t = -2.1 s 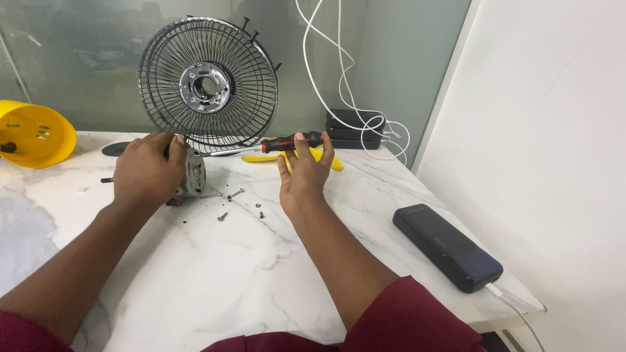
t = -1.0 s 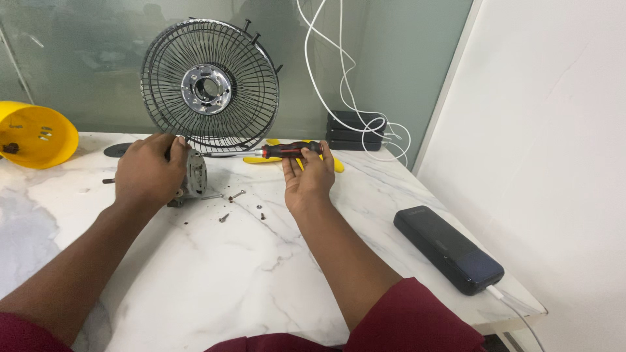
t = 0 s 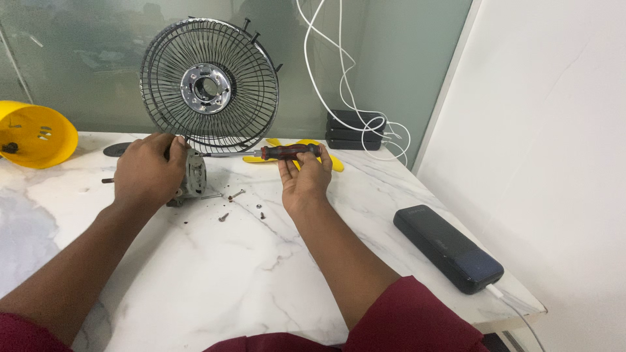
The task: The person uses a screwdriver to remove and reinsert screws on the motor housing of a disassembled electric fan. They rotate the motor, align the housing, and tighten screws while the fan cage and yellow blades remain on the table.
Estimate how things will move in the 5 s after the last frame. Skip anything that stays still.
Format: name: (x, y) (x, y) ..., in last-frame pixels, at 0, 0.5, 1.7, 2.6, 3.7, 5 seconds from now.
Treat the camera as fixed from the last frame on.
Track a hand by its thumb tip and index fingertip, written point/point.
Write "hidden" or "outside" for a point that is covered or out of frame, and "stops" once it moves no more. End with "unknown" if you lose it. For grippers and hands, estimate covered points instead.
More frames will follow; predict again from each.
screwdriver with black and red handle: (270, 153) (270, 152) (262, 170) hidden (276, 186) (276, 186)
right hand: (300, 155)/(318, 147) (301, 146)/(316, 142) (273, 166)/(286, 161) (199, 152)/(206, 171) (199, 152)/(203, 168) (204, 159)/(208, 155)

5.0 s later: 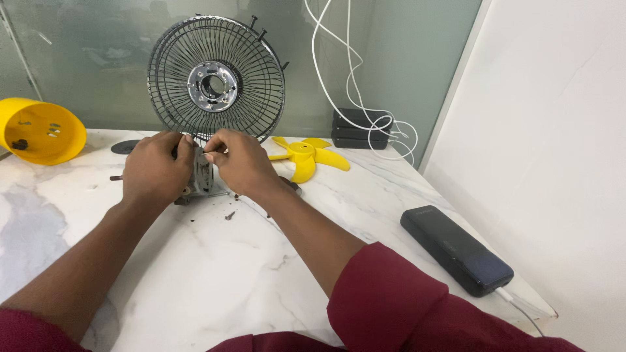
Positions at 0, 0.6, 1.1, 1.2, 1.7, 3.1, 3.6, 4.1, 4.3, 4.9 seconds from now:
grey metal fan motor: (189, 173) (185, 173) (186, 173) (186, 174) (184, 173) (188, 169) (186, 147) (178, 147) (181, 144) (198, 135)
long silver screw: (218, 194) (218, 194) (218, 194) (218, 194) hidden (234, 165) (231, 155) (237, 128) (236, 129) (238, 118)
left hand: (188, 139)/(182, 154) (184, 140)/(179, 161) (186, 135)/(182, 154) (187, 137)/(183, 157) (127, 107)/(176, 135) (205, 155)/(168, 125) (154, 122)/(180, 123) (156, 145)/(189, 130) (143, 143)/(177, 137) (145, 122)/(201, 125)
right hand: (207, 156)/(211, 152) (241, 193)/(248, 191) (248, 181)/(246, 180) (248, 178)/(243, 175) (223, 193)/(222, 192) (232, 174)/(231, 173) (238, 161)/(234, 154) (206, 172)/(233, 130) (203, 169)/(231, 129) (206, 143)/(234, 118)

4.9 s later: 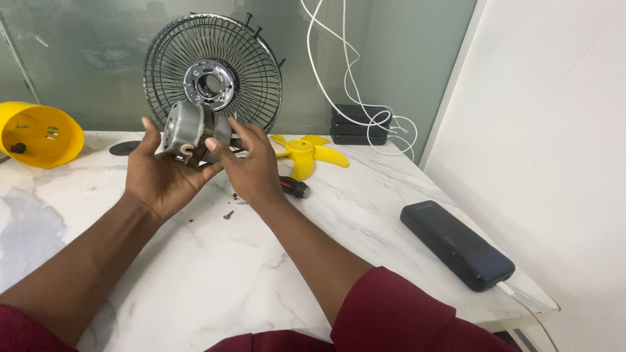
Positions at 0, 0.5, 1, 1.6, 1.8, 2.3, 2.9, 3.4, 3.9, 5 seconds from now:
grey metal fan motor: (197, 134) (196, 141) (209, 164) (206, 168) (208, 168) (209, 167) (207, 167) (213, 164) (224, 165) (222, 168)
long silver screw: (236, 116) (233, 115) (237, 133) (233, 132) (241, 126) (223, 144) (218, 142) hidden hidden hidden
left hand: (143, 122)/(200, 124) (167, 124)/(207, 125) (178, 135)/(193, 148) (173, 134)/(202, 147) (174, 129)/(203, 143) (177, 131)/(200, 144) (173, 133)/(196, 145) (179, 129)/(198, 141) (215, 146)/(208, 147) (198, 150)/(212, 141)
right hand: (204, 142)/(232, 116) (193, 176)/(233, 126) (210, 196)/(239, 139) (215, 188)/(236, 138) (247, 134)/(243, 128) (229, 138)/(225, 136) (222, 148)/(221, 129) (244, 150)/(239, 142) (267, 197)/(261, 192) (290, 161)/(302, 154)

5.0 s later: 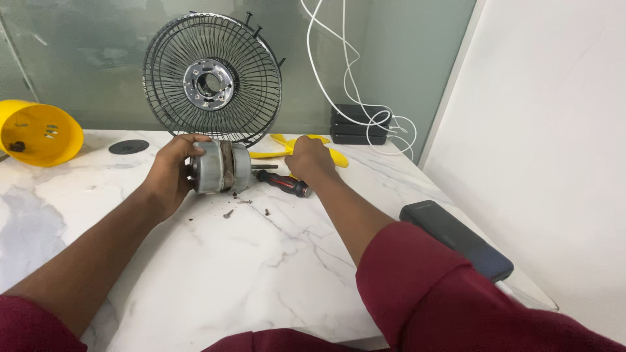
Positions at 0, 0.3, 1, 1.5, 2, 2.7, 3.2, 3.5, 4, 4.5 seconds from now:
screwdriver with black and red handle: (272, 179) (272, 179) (272, 179) (293, 136) (270, 125) (273, 157) (276, 180) stops
grey metal fan motor: (221, 166) (219, 167) (211, 171) stops
long silver screw: hidden hidden hidden (236, 142) (227, 144) (227, 143) (215, 142) hidden hidden hidden
right hand: (289, 161)/(301, 154) (294, 171)/(300, 160) (294, 165)/(296, 159) (247, 140)/(248, 140) (237, 145)/(238, 144) (236, 144)/(237, 143) (217, 143)/(219, 141) (216, 154)/(217, 144) (257, 120)/(249, 123) (208, 117)/(207, 115)

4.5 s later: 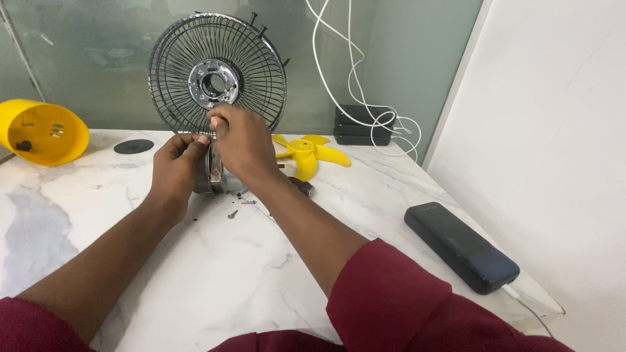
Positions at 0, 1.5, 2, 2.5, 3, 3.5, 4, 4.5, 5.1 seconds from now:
left hand: (202, 138)/(208, 141) (192, 135)/(185, 132) (197, 140)/(199, 135) (197, 138)/(201, 143) (201, 150)/(198, 148) (201, 142)/(205, 144) (206, 145)/(203, 136) (202, 147)/(201, 142) (209, 158)/(207, 140)
right hand: (212, 117)/(212, 115) (228, 144)/(223, 125) (225, 150)/(219, 134) (216, 150)/(215, 137) (216, 142)/(218, 137) (217, 140)/(220, 133) (217, 141)/(220, 134) (220, 141)/(223, 135) (225, 140)/(228, 134)

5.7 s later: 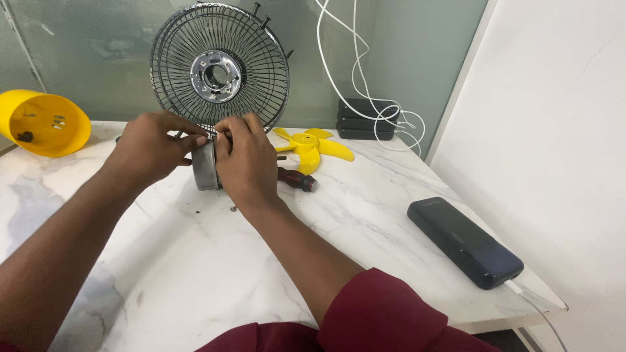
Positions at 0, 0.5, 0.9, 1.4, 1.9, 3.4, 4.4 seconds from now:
grey metal fan motor: (219, 162) (219, 164) (218, 164) (218, 163) (222, 163) (209, 157) (207, 157)
left hand: (203, 142)/(202, 137) (201, 149)/(198, 145) (201, 149)/(201, 140) (203, 150)/(196, 132) (228, 160)/(208, 137) (193, 131)/(195, 128) (192, 134)/(197, 132)
right hand: (219, 136)/(221, 131) (219, 138)/(221, 132) (219, 138)/(221, 132) (220, 136)/(221, 131) (245, 132)/(247, 124) (331, 131)/(341, 134) (306, 125)/(323, 122)

